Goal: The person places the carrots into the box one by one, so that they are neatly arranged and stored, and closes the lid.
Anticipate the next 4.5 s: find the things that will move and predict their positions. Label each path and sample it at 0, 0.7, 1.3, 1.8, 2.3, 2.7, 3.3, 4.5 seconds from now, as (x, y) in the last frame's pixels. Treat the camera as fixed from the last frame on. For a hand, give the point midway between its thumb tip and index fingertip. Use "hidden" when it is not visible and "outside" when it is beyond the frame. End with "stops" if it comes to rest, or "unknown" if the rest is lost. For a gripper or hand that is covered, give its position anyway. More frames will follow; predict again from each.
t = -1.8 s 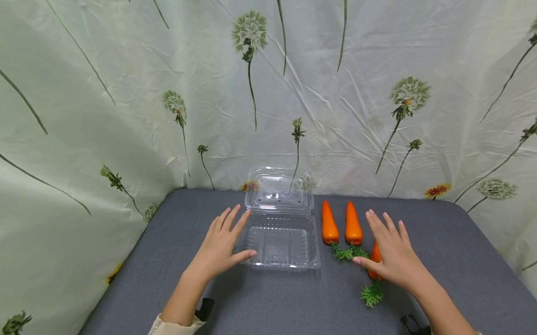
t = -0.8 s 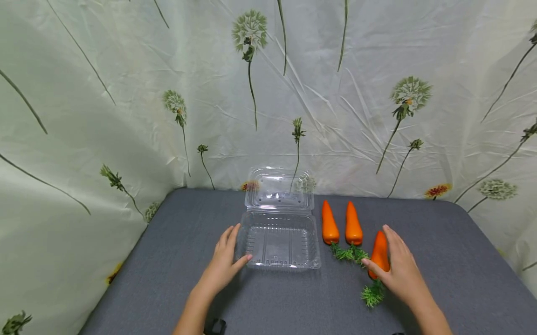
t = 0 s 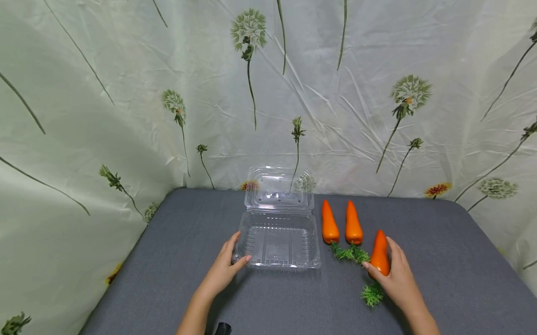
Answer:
orange carrot with green leaves: (380, 257) (380, 257) (384, 253) (380, 243) (370, 233) (354, 229) (334, 225) (293, 225)
right hand: (376, 251) (378, 259) (383, 257) (381, 250) (373, 242) (364, 238) (344, 233) (304, 226)

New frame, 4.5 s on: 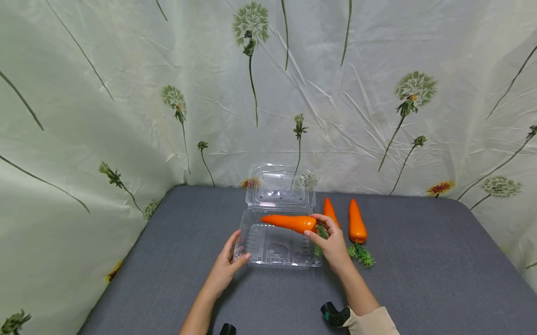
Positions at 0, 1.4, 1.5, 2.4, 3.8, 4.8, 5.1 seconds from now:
orange carrot with green leaves: (295, 223) (279, 224) (279, 224) (280, 226) (281, 232) stops
right hand: (306, 224) (287, 223) (287, 223) (290, 227) (289, 218) (320, 217) (327, 219)

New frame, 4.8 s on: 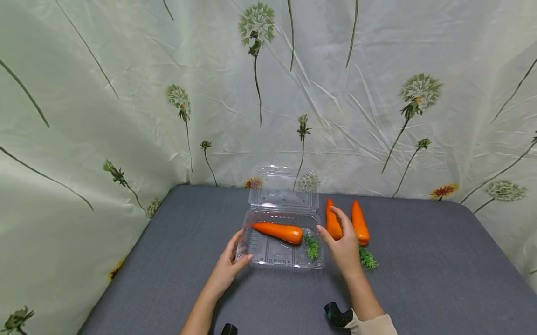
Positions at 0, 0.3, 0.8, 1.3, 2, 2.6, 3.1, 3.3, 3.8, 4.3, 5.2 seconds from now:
orange carrot with green leaves: (360, 226) (360, 226) (360, 226) (359, 226) (361, 225) (363, 226) (366, 224) (364, 222) (358, 217) (344, 215) (314, 218)
right hand: (323, 218) (330, 220) (343, 225) (354, 227) (360, 230) (365, 232) (370, 230) (370, 228) (365, 224) (355, 223) (328, 222)

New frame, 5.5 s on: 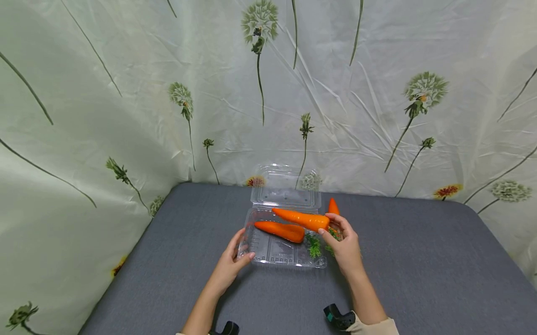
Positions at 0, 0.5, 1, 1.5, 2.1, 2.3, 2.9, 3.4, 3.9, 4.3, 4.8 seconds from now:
orange carrot with green leaves: (306, 221) (292, 224) (284, 228) (282, 231) (282, 235) (282, 237) stops
right hand: (321, 223) (305, 225) (295, 226) (292, 230) (291, 234) (292, 237) (290, 241) (289, 234) (296, 226) (306, 220) (328, 219)

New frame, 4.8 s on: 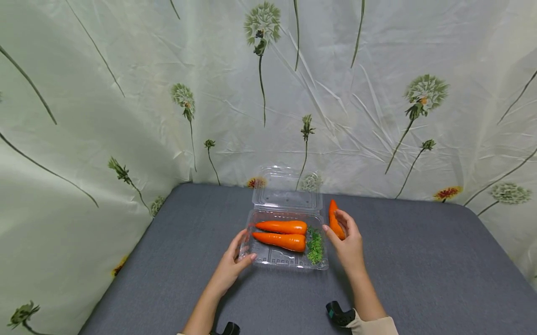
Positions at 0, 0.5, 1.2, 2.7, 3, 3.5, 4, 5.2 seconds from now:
orange carrot with green leaves: (336, 224) (337, 224) (337, 223) (336, 213) (327, 209) (304, 210) (283, 220) (286, 232)
right hand: (329, 220) (336, 225) (338, 228) (340, 222) (332, 219) (310, 222) (291, 231) (296, 238)

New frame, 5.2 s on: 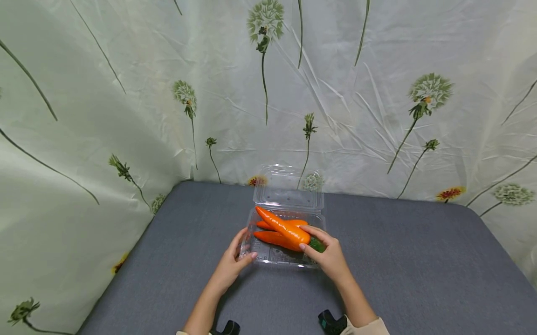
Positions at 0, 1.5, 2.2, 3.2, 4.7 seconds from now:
orange carrot with green leaves: (288, 231) (283, 251) stops
left hand: (249, 243) (249, 242) (249, 243) (243, 216) (252, 199)
right hand: (298, 238) (293, 250) (299, 242) (327, 205) (321, 201)

